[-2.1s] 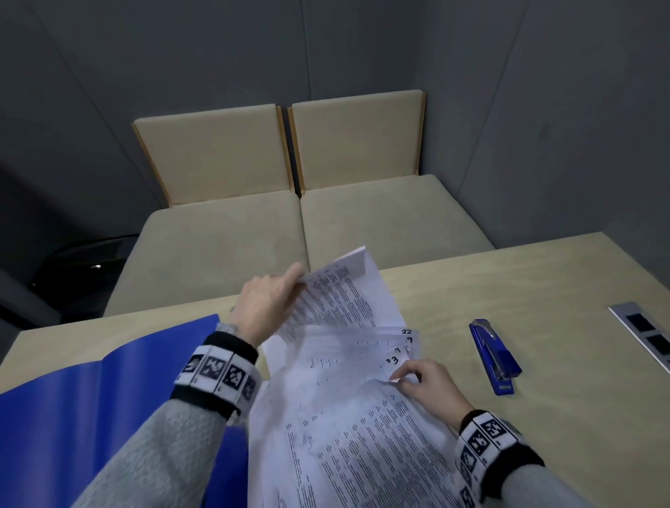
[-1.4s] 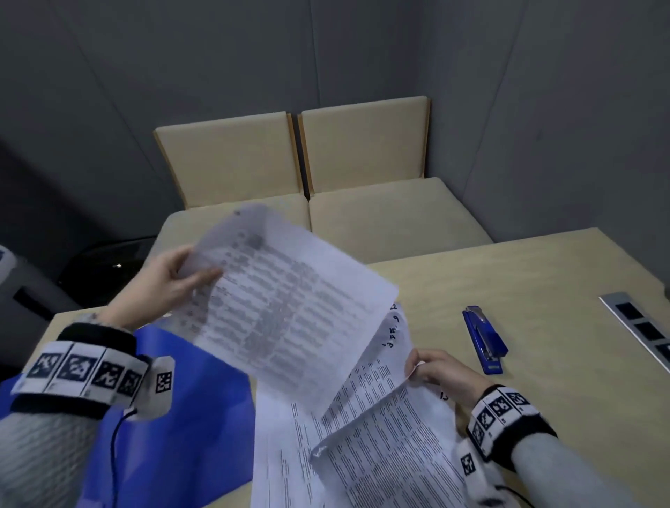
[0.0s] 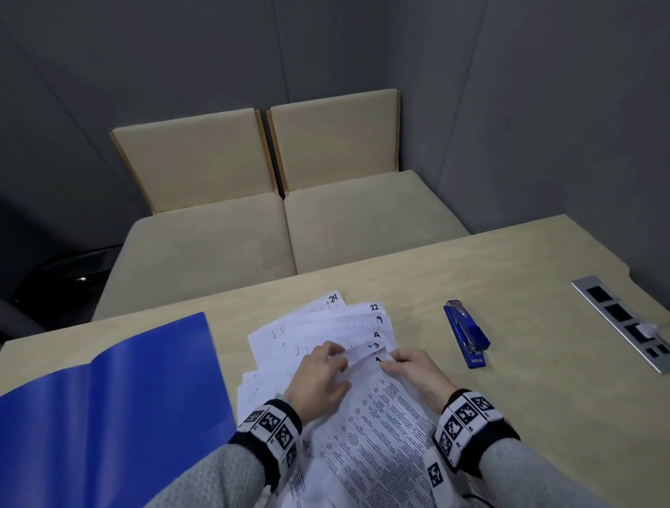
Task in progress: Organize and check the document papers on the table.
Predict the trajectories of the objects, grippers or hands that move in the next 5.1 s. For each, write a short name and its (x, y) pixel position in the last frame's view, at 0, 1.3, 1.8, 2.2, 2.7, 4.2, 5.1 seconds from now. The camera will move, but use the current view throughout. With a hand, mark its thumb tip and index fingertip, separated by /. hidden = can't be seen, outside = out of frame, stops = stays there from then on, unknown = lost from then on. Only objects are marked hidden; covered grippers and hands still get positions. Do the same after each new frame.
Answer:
bundle of printed pages: (377, 440) (377, 456) (381, 454) (383, 463) (386, 481) (386, 449) (377, 477)
pile of numbered printed pages: (314, 372) (315, 380) (314, 379) (317, 388) (319, 398) (300, 402) (323, 405)
left hand: (351, 380)/(344, 373) (364, 381)/(358, 372) (361, 380)/(364, 376) (335, 365)/(336, 354) (341, 368)/(339, 353) (309, 379)/(307, 380) (315, 400)/(324, 387)
right hand: (378, 363)/(376, 364) (381, 378)/(380, 372) (375, 388)/(379, 375) (380, 399)/(381, 386) (390, 411)/(395, 403) (411, 382)/(402, 366) (385, 402)/(385, 395)

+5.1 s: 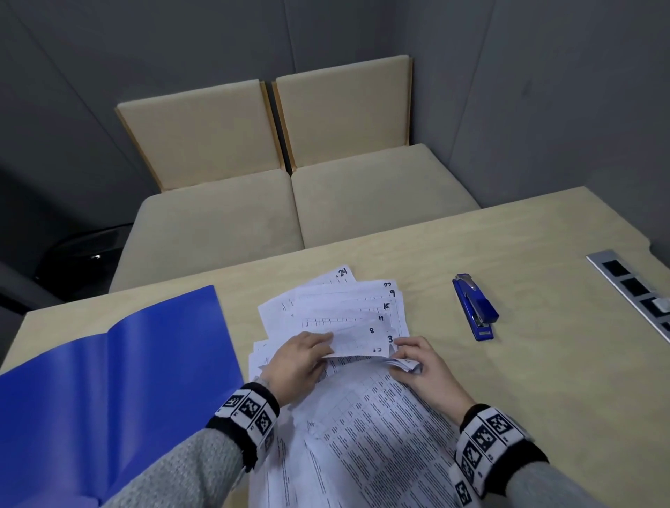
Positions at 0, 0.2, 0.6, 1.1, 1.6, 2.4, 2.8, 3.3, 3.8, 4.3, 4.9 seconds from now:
bundle of printed pages: (382, 440) (382, 440) (386, 440) (388, 443) (386, 447) (383, 439) (378, 431) (375, 463) (369, 416) (372, 402) (361, 315)
pile of numbered printed pages: (330, 372) (329, 372) (329, 373) (329, 373) (329, 376) (331, 370) (305, 391) (353, 394) stops
printed sheet numbered 5: hidden hidden hidden hidden (353, 343) (352, 339) (326, 325) (292, 244) (316, 272) hidden hidden
left hand: (322, 368)/(331, 357) (324, 369)/(334, 358) (344, 364)/(345, 325) (346, 371)/(350, 335) (346, 374)/(346, 348) (344, 344)/(349, 347) (332, 294)/(326, 295) (310, 183)/(330, 187) (320, 255)/(314, 248) (343, 293)/(338, 297) (278, 246)/(271, 231)
right hand: (391, 371)/(391, 365) (390, 372)/(391, 368) (388, 378)/(390, 372) (384, 382)/(387, 379) (381, 386)/(385, 382) (380, 377)/(385, 373) (381, 369)/(381, 364) (381, 264)/(371, 256) (375, 296)/(368, 294) (376, 326)/(377, 289) (405, 226)/(404, 217)

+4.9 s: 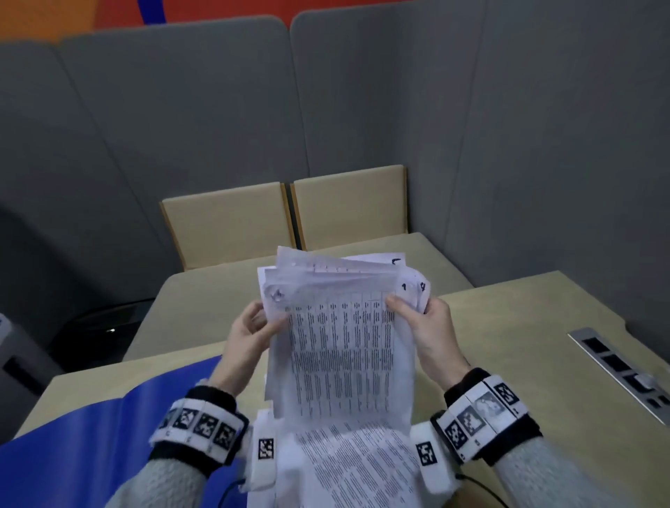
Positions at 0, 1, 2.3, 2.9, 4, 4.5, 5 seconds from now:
bundle of printed pages: (340, 346) (338, 338) (555, 478) stops
left hand: (290, 311)/(284, 301) (307, 353)/(307, 350) (331, 422)/(349, 410) (341, 399)/(347, 397) (345, 399)/(353, 398) (345, 405)/(350, 388) (350, 417)/(353, 388)
right hand: (386, 299)/(387, 292) (384, 341)/(386, 332) (367, 420)/(367, 408) (390, 437)/(393, 441) (384, 443)/(383, 429) (375, 432)/(383, 426) (372, 436)/(380, 411)

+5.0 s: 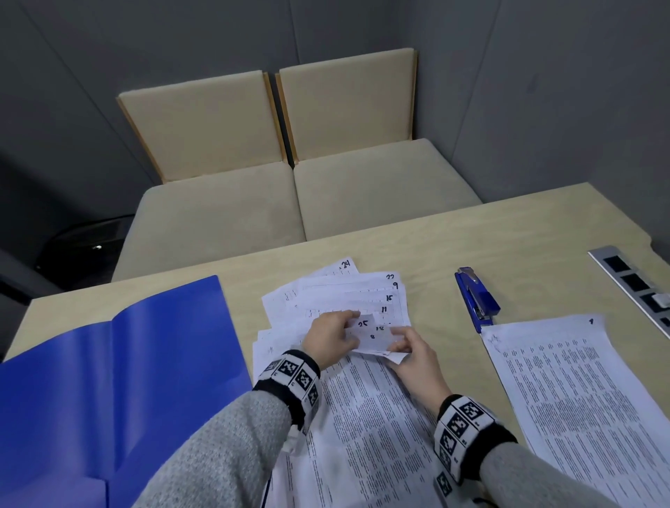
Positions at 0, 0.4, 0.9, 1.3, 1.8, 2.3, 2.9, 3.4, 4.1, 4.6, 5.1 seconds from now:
pile of numbered printed pages: (356, 398) (355, 399) (354, 399) (354, 399) (353, 398) (353, 397) (352, 395) (351, 393) (345, 395) (355, 383) (357, 380)
printed sheet numbered 6: hidden hidden hidden hidden hidden hidden (356, 330) (354, 327) (182, 268) (327, 414) (328, 411)
left hand: (355, 339)/(358, 310) (346, 344)/(355, 330) (346, 352)/(356, 332) (346, 352)/(348, 344) (349, 350)/(351, 312) (357, 348)/(346, 315) (354, 350)/(343, 337) (333, 319)/(349, 324) (123, 194)/(140, 182) (346, 340)/(351, 336) (357, 345)/(358, 348)
right hand: (378, 357)/(387, 333) (375, 362)/(382, 354) (372, 364)/(380, 355) (373, 362)/(383, 355) (375, 359)/(382, 356) (371, 359)/(376, 341) (362, 361)/(373, 353) (364, 355)/(374, 355) (381, 350)/(388, 351) (385, 351)/(386, 330) (390, 360)/(397, 340)

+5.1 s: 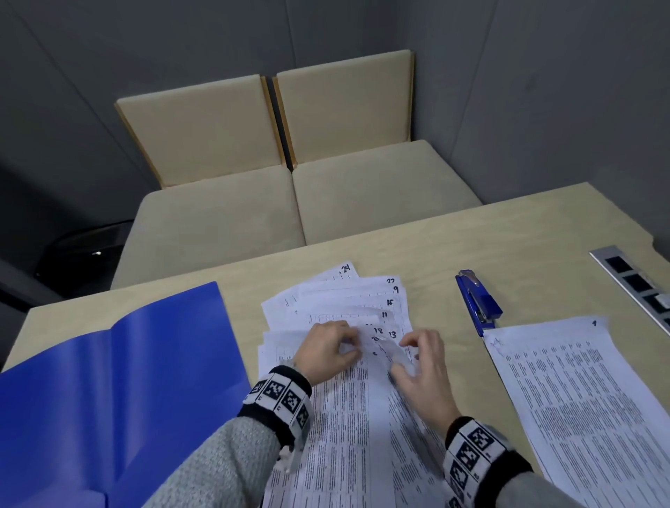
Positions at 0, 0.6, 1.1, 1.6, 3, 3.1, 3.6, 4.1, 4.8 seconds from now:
pile of numbered printed pages: (358, 388) (355, 387) (353, 385) (354, 385) (352, 382) (353, 379) (352, 374) (351, 367) (351, 364)
printed sheet numbered 6: (330, 419) (328, 429) (329, 427) (327, 427) (326, 426) (327, 422) (327, 413) (330, 403) (330, 398)
left hand: (358, 351)/(359, 354) (349, 349)/(361, 352) (345, 329)/(354, 321) (356, 319)/(353, 338) (355, 328)/(359, 309) (352, 324)/(352, 317) (368, 307)/(349, 323) (357, 296)/(358, 282) (367, 290)/(356, 312)
right hand: (392, 367)/(398, 345) (376, 373)/(385, 372) (372, 374)/(373, 375) (366, 373)/(370, 375) (367, 365)/(372, 370) (367, 366)/(371, 369) (368, 351)/(373, 357) (362, 349)/(366, 355) (367, 345)/(370, 351)

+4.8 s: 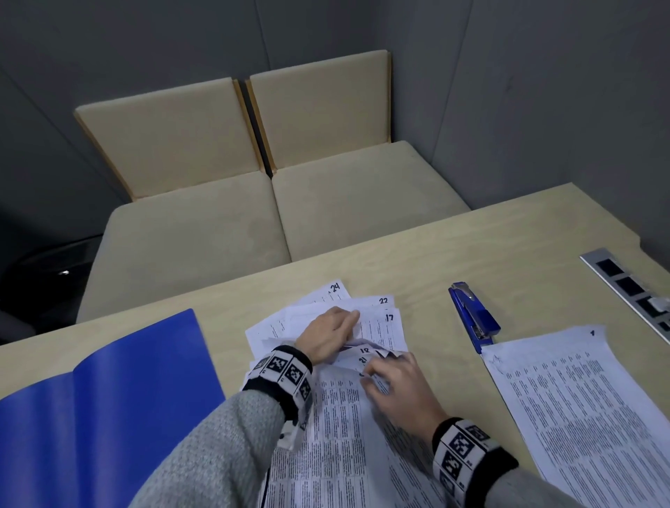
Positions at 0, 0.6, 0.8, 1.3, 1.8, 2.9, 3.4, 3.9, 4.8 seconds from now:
pile of numbered printed pages: (345, 398) (345, 397) (346, 396) (344, 400) (359, 396) (347, 415) stops
printed sheet numbered 6: (325, 440) (324, 439) (323, 437) (323, 441) (315, 462) (358, 467) (351, 481) (350, 482) (343, 469)
printed sheet numbered 7: hidden (361, 314) (363, 325) (357, 319) (251, 226) (383, 365) (376, 393) (377, 402) hidden
printed sheet numbered 8: hidden hidden hidden hidden hidden hidden (361, 366) (358, 375) (334, 346)
left hand: (358, 314)/(347, 338) (346, 320)/(336, 327) (345, 308)/(345, 299) (325, 316)/(335, 309) (125, 240)/(130, 239) (348, 356)/(354, 343) (355, 372)/(358, 363) (363, 383)/(354, 379) (316, 357)/(335, 354)
right hand: (362, 376)/(365, 383) (362, 378)/(366, 383) (364, 377)/(367, 384) (366, 373)/(371, 380) (379, 395)/(383, 396) (406, 396)/(406, 369) (385, 411)/(393, 403) (379, 406)/(387, 400) (387, 378)/(384, 377)

